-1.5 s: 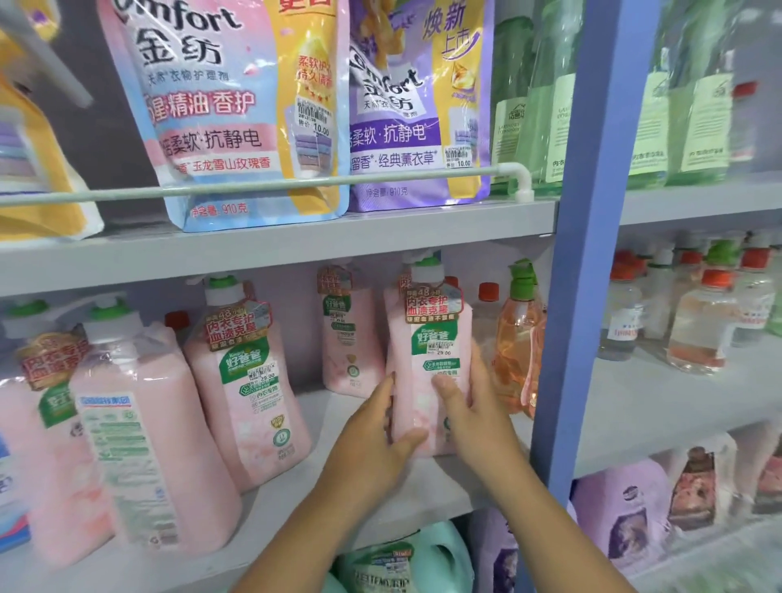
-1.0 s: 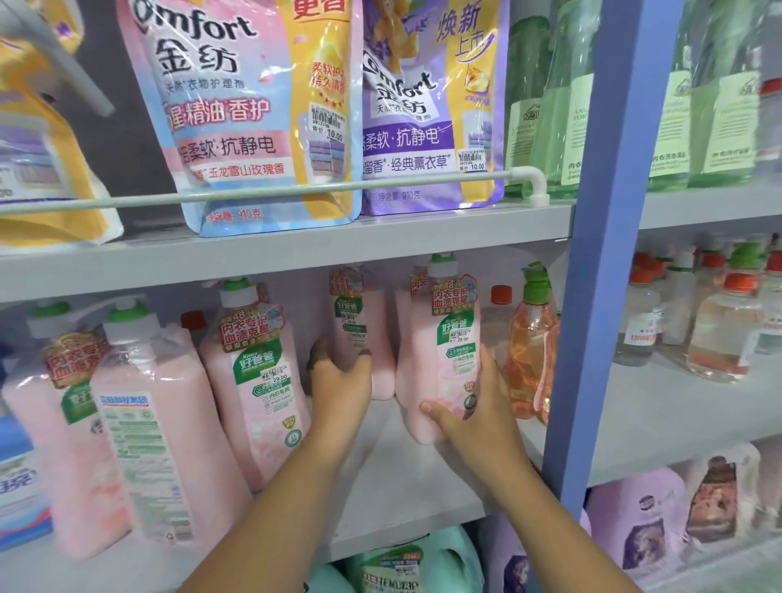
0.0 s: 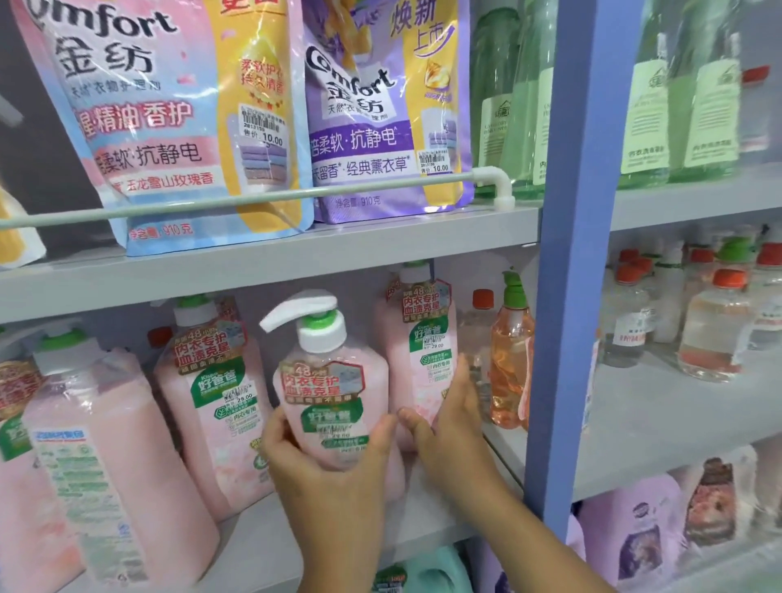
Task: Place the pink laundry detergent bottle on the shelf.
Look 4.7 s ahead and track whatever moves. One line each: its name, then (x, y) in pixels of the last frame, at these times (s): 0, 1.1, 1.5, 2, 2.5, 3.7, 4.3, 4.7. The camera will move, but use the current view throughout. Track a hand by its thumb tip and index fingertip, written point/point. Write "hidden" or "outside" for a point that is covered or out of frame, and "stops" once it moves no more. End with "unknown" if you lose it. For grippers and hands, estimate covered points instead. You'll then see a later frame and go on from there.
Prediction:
pink pump detergent bottle: (420, 352) (384, 354) stops
pink pump detergent bottle: (332, 410) (441, 378) (432, 375) stops
pink pump detergent bottle: (217, 410) (217, 410) (217, 410) (217, 410) (279, 395) (320, 347) (231, 376) (231, 376)
pink pump detergent bottle: (112, 471) (112, 471) (112, 471) (112, 471) (142, 457) (130, 469) (188, 444) (326, 416)
left hand: (404, 423)/(305, 400) (417, 458)/(411, 403) (282, 448)/(260, 396) (130, 508)/(35, 483) (169, 514)/(97, 474) (348, 380)/(298, 371) (145, 500)/(145, 475) (239, 469)/(255, 437)
right hand: (400, 409)/(463, 348) (406, 440)/(475, 362) (393, 429)/(454, 363) (226, 452)/(266, 387) (270, 423)/(300, 384) (400, 430)/(460, 364) (294, 491)/(284, 455) (285, 531)/(319, 422)

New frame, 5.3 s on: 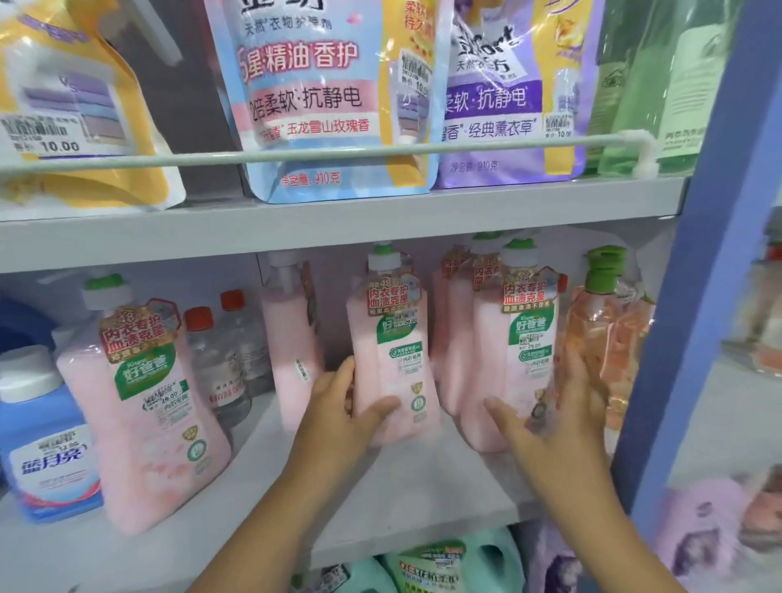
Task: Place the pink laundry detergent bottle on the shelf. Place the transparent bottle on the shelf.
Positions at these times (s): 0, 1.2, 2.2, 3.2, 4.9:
pink pump detergent bottle: (393, 351) (367, 321) (367, 321) (367, 321) hidden
pink pump detergent bottle: (144, 410) (143, 400) (238, 396) (284, 386) (287, 369)
pink pump detergent bottle: (293, 345) (293, 345) (392, 378) (405, 368) (390, 362)
small blue detergent bottle: (46, 443) (46, 443) (46, 443) (46, 443) (31, 448)
left hand: (395, 398)/(378, 360) (180, 437)/(121, 417) (254, 455)/(226, 412) (287, 442)/(277, 391) (36, 454)/outside
right hand: (493, 404)/(559, 342) (348, 386)/(355, 350) (338, 419)/(457, 335) (405, 443)/(450, 378) (146, 435)/(109, 430)

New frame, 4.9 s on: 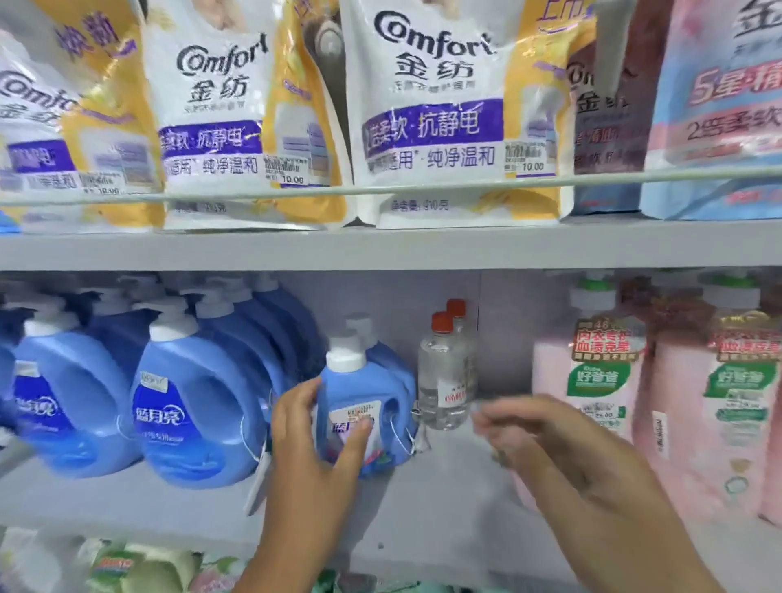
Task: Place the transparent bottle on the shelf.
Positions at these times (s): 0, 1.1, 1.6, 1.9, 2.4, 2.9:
clear bottle with red cap: (442, 373) (442, 373) (446, 374) (436, 446) (291, 472) (226, 469)
clear bottle with red cap: (463, 348) (463, 348) (463, 348) (463, 348) (452, 355) (475, 391)
left hand: (363, 419)/(327, 376) (342, 433)/(329, 396) (324, 424)/(308, 395) (396, 510)/(368, 421) (314, 528)/(271, 417) (262, 498)/(195, 418)
right hand: (506, 425)/(488, 414) (364, 280)/(377, 294) (424, 322)/(446, 326) (411, 361)/(448, 385) (425, 313)/(445, 313) (432, 362)/(473, 346)

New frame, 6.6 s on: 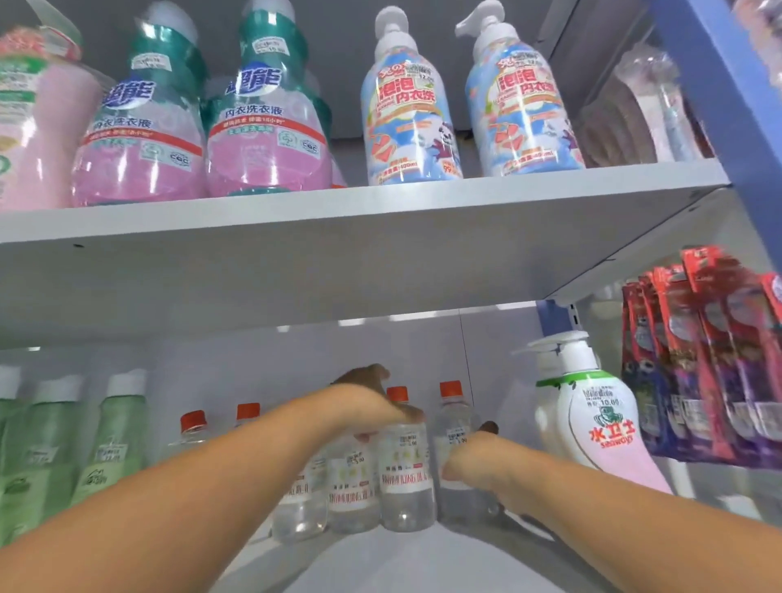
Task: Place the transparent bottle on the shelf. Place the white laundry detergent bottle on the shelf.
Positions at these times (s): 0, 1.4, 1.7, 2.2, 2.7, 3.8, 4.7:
white pump detergent bottle: (605, 434) (605, 434) (605, 434) (605, 434) (605, 434) (605, 434) (606, 453)
left hand: (423, 415)/(389, 366) (381, 379)/(363, 344) (194, 422)/(167, 413) (202, 498)/(173, 488) (257, 425)/(244, 406) (201, 444)/(177, 400) (273, 427)/(271, 426)
right hand: (446, 470)/(460, 470) (450, 468)/(469, 453) (426, 491)/(455, 472) (442, 493)/(461, 471) (291, 399)/(308, 383) (330, 441)/(329, 394) (573, 478)/(623, 461)

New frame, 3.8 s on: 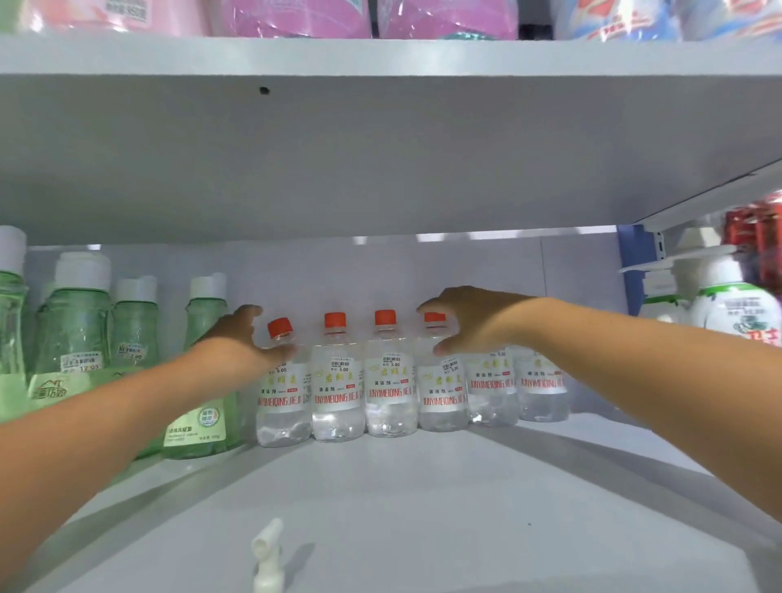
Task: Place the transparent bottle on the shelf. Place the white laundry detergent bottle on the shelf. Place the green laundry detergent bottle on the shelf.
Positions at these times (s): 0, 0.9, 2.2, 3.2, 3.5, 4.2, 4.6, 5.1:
white pump detergent bottle: (737, 312) (744, 358) outside outside outside outside stops
white pump detergent bottle: (662, 306) (662, 306) hidden outside outside stops
left hand: (300, 347)/(262, 306) (406, 327)/(397, 327) unknown
right hand: (431, 349)/(418, 307) (721, 377)/(752, 367) unknown

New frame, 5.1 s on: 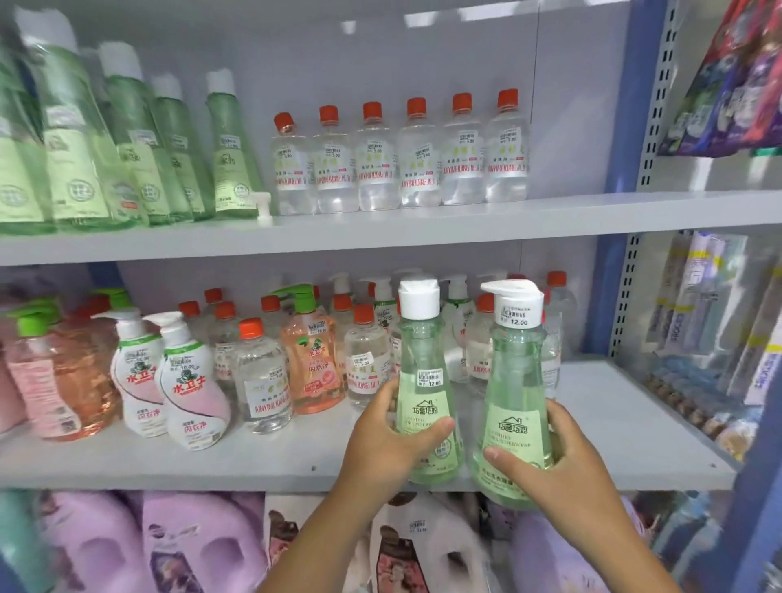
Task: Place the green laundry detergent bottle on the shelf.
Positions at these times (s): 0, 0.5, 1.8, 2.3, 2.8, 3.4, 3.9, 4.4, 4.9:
green detergent bottle with white cap: (426, 391) (182, 384) (27, 126) (87, 140) (144, 142) (157, 143) (160, 142) (145, 137) (125, 127)
green detergent bottle with white cap: (514, 401) (304, 391) (208, 147) (203, 151) hidden hidden hidden hidden hidden
left hand: (454, 424)/(420, 383) (181, 480)/(200, 371) (43, 120)/(24, 113) (91, 138)/(95, 139) (104, 136)/(76, 117) (74, 164)/(48, 134) outside outside (86, 393)/(65, 367)
right hand: (483, 459)/(508, 402) (240, 509)/(272, 382) (174, 180)/(196, 176) (163, 181)/(185, 175) (139, 110)/(187, 136) (124, 199)/(174, 168) (118, 194)/(186, 172) (122, 199)/(152, 178) (209, 365)/(188, 358)

